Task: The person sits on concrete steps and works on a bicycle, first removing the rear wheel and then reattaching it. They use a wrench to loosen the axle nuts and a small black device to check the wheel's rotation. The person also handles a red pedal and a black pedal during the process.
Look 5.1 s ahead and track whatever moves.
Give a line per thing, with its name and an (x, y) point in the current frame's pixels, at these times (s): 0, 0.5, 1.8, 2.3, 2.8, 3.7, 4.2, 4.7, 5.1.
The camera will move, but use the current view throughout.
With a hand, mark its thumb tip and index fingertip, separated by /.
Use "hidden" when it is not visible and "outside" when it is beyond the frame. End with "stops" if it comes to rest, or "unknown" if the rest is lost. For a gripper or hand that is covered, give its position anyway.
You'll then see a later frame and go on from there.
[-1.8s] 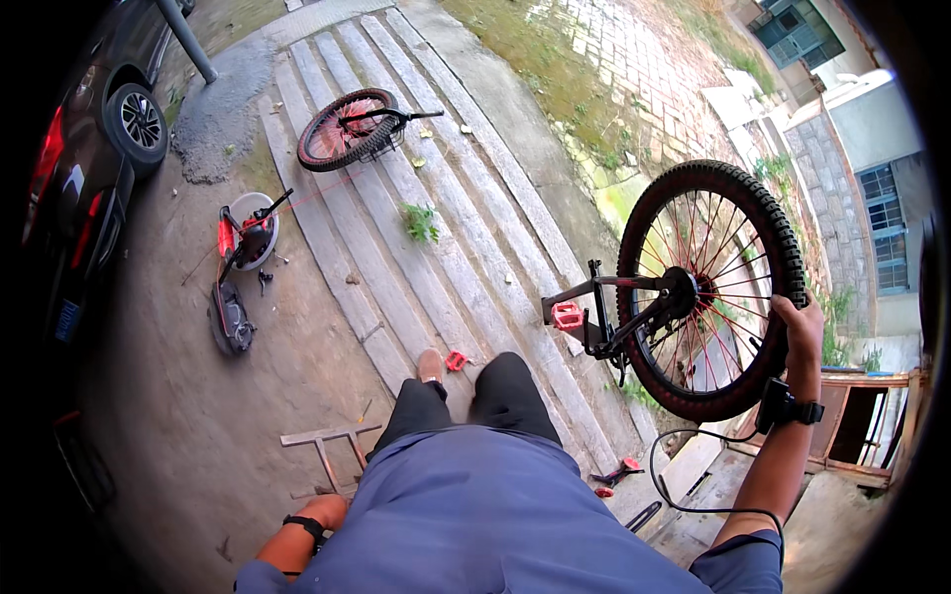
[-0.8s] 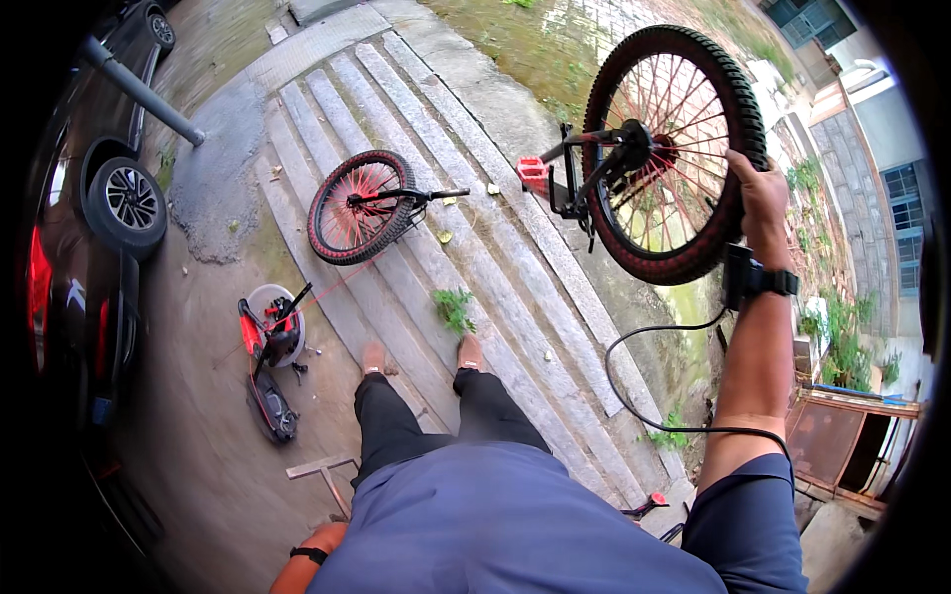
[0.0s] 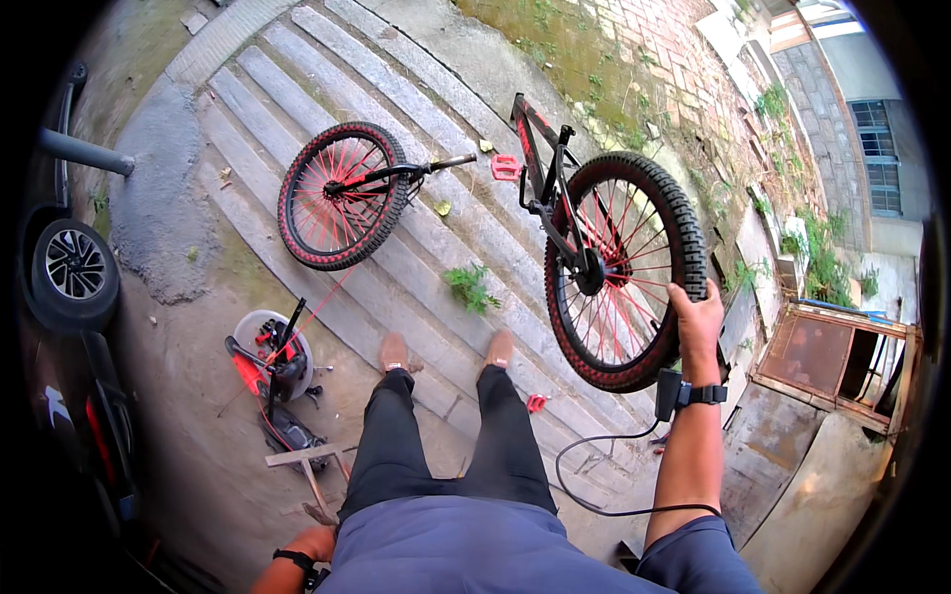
black bicycle frame with rear wheel: (587, 252) (548, 288) (537, 312) (549, 286) (558, 265) stops
small wooden folding stool: (318, 478) (328, 479) (400, 458) (412, 442) hidden hidden hidden hidden hidden
left hand: (341, 551)/(335, 539) (348, 549)/(343, 536) (373, 473)/(369, 471) (355, 446)/(352, 445) (346, 439)/(346, 441) (345, 437)/(345, 438) stops
right hand: (673, 284)/(694, 276) (589, 325)/(607, 319) (601, 337)/(622, 319) unknown

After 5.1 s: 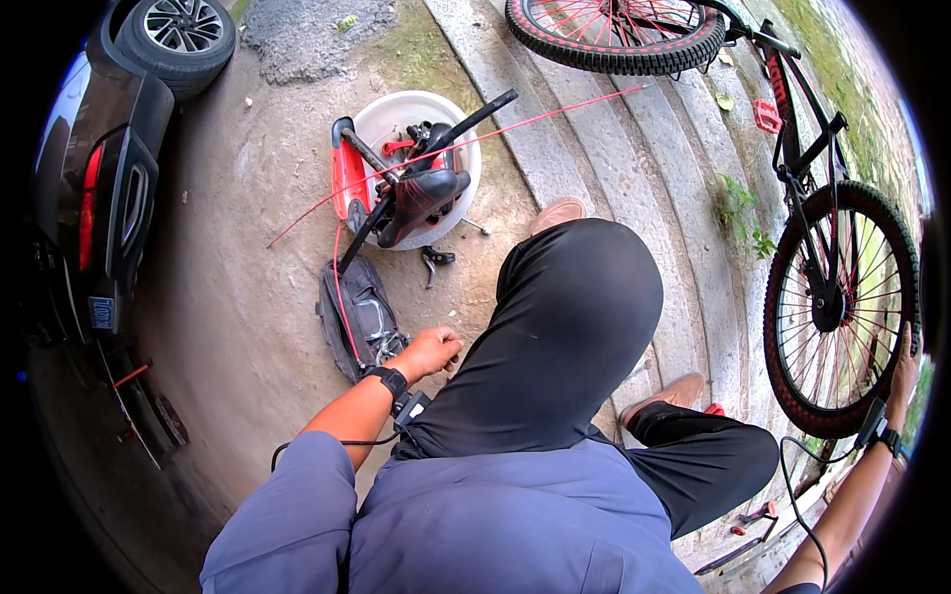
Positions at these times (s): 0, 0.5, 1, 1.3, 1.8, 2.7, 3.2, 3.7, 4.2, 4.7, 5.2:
black bicycle frame with rear wheel: (822, 255) (822, 254) (824, 255) (823, 252) (828, 265) (831, 272) (833, 272) (833, 274) (829, 264) stops
black and red bicycle saddle: (422, 198) (422, 198) (422, 198) (422, 198) hidden hidden hidden hidden hidden (433, 189) (403, 179)
left hand: (463, 342)/(459, 346) (463, 343)/(460, 347) (464, 342)/(462, 346) (463, 340)/(461, 344) (428, 335)/(430, 343) (423, 342)/(424, 347) (422, 339)/(422, 344) (427, 338)/(427, 341) (454, 312)/(447, 307) (436, 214)/(421, 170) (400, 193)/(380, 161)
right hand: (910, 357)/(912, 320) (909, 358)/(911, 322) (910, 359)/(910, 322) (911, 355)/(911, 321) (907, 322)/(917, 331) (907, 324)/(918, 334) (905, 321)/(916, 330) (906, 322)/(918, 333) (911, 364)/(913, 328) (910, 365)/(912, 332) (911, 372)/(913, 337)

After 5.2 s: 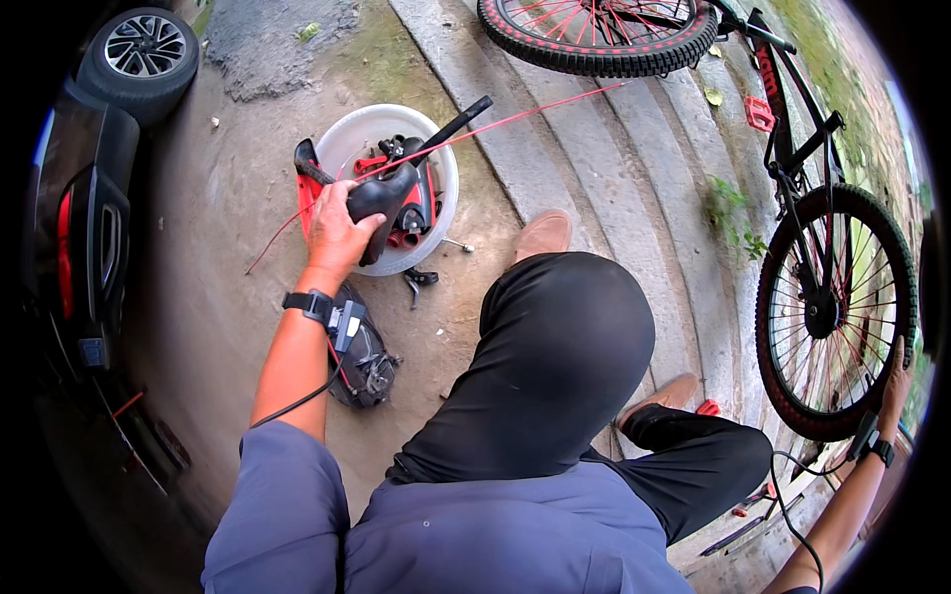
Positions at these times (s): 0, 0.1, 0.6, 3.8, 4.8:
black bicycle frame with rear wheel: (814, 260) (814, 260) (814, 258) (821, 266) (824, 294)
black and red bicycle saddle: (379, 202) (369, 195) (336, 132) (404, 116) (404, 116)
black folding multi-tool: hidden hidden hidden (349, 150) (787, 313)
left hand: (377, 217)/(353, 184) (361, 212)/(333, 182) (330, 136)/(298, 124) (283, 147)/(286, 145) (823, 214)/(816, 212)
right hand: (901, 367)/(904, 334) (901, 368)/(904, 334) (899, 366)/(901, 335) (897, 375)/(898, 346) (850, 347)/(878, 333)

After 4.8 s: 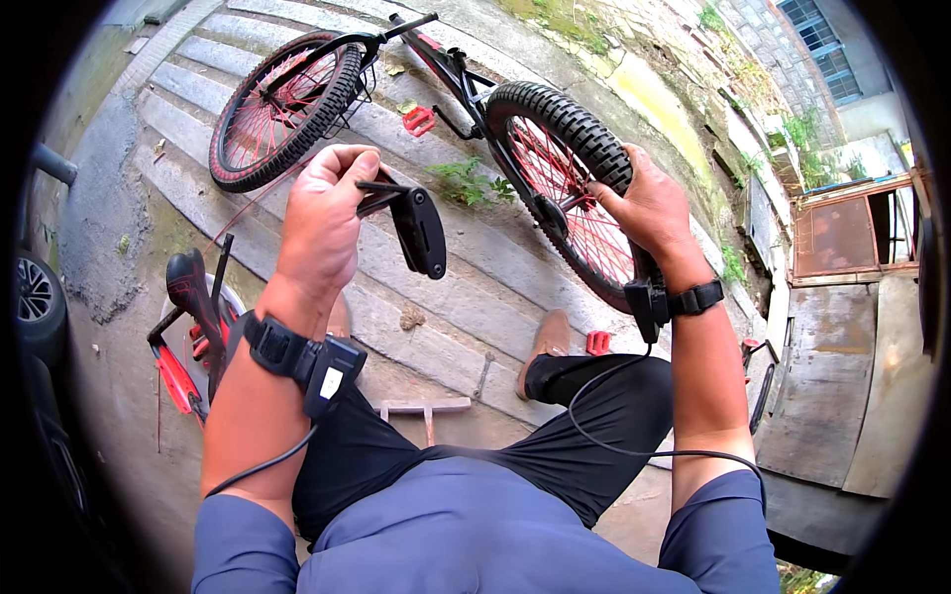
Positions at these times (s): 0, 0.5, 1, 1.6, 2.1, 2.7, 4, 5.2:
black bicycle frame with rear wheel: (528, 178) (498, 190) (461, 199) (433, 157) (518, 161) (558, 189) (569, 197) (610, 252)
black folding multi-tool: (418, 229) (395, 207) (416, 220) (440, 222) (479, 198) (453, 205) (374, 205) (388, 228)
left hand: (366, 151)/(373, 152) (341, 133)/(346, 134) (369, 144)/(372, 145) (390, 154)/(397, 156) (426, 148)/(434, 142) (407, 142)/(417, 145) (342, 135)/(351, 139) (368, 151)/(376, 158)
right hand: (594, 187)/(628, 149) (589, 188)/(628, 154) (495, 273)/(537, 202) (461, 306)/(485, 217) (566, 234)/(593, 169) (689, 190)/(712, 181) (718, 258)/(727, 258) (731, 285)/(743, 290)

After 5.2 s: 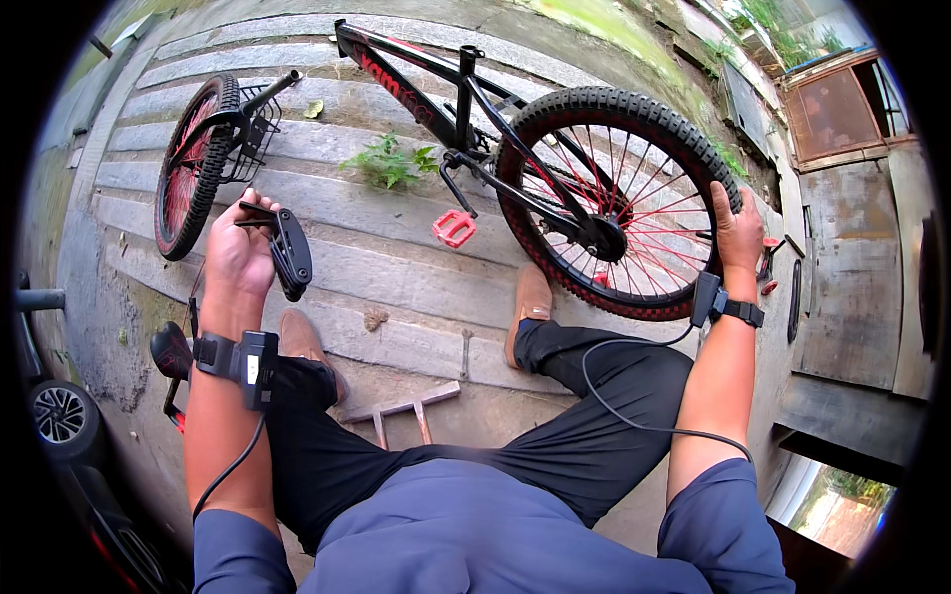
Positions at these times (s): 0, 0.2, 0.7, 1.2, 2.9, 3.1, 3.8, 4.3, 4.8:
black bicycle frame with rear wheel: (557, 186) (558, 187) (558, 187) (552, 192) (556, 197) (561, 200) (579, 201) (572, 196) (586, 209)
black folding multi-tool: (290, 252) (286, 255) (281, 257) (280, 254) (309, 256) (307, 257) (459, 182) (498, 188) (513, 194)
left hand: (243, 191)/(251, 194) (239, 194)/(248, 196) (234, 194)/(243, 195) (238, 191)/(246, 192) (273, 186)/(279, 192) (266, 187)/(272, 195) (409, 40)/(439, 49) (444, 97)/(450, 99) (472, 99)/(483, 101)
right hand: (713, 186)/(734, 188) (712, 189)/(733, 187) (710, 182)/(736, 182) (696, 181)/(723, 178) (685, 169)/(715, 170) (683, 165)/(713, 167) (672, 159)/(701, 159) (672, 166)/(706, 157) (683, 214)/(727, 185)

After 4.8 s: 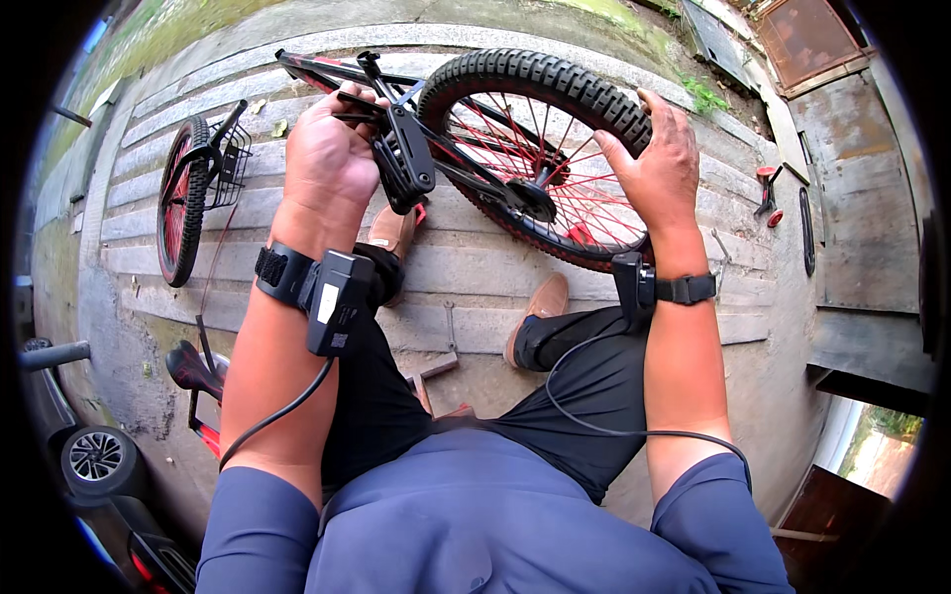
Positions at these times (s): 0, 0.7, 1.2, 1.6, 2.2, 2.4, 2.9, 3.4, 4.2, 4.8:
black bicycle frame with rear wheel: (505, 156) (521, 133) stops
black folding multi-tool: (404, 156) (468, 181) (522, 210) (528, 213) (521, 228) (518, 226) (510, 220) (510, 223) (510, 223) (512, 214)
left hand: (347, 88)/(352, 86) (412, 94)/(426, 100) (475, 120)/(488, 122) (499, 140)/(500, 127) (509, 156)/(508, 145) (504, 156)/(502, 142) (494, 142)/(485, 130) (494, 145)/(488, 132) (482, 138)/(485, 134) (479, 135)/(480, 119)
right hand: (602, 134)/(643, 91) (484, 220)/(504, 158) (522, 207)/(510, 175) (536, 204)/(515, 180) (562, 172)/(495, 202) (543, 180)/(500, 199) (525, 220)/(500, 188) (538, 196)/(497, 184) (525, 208)/(500, 182) (526, 199)/(500, 176)

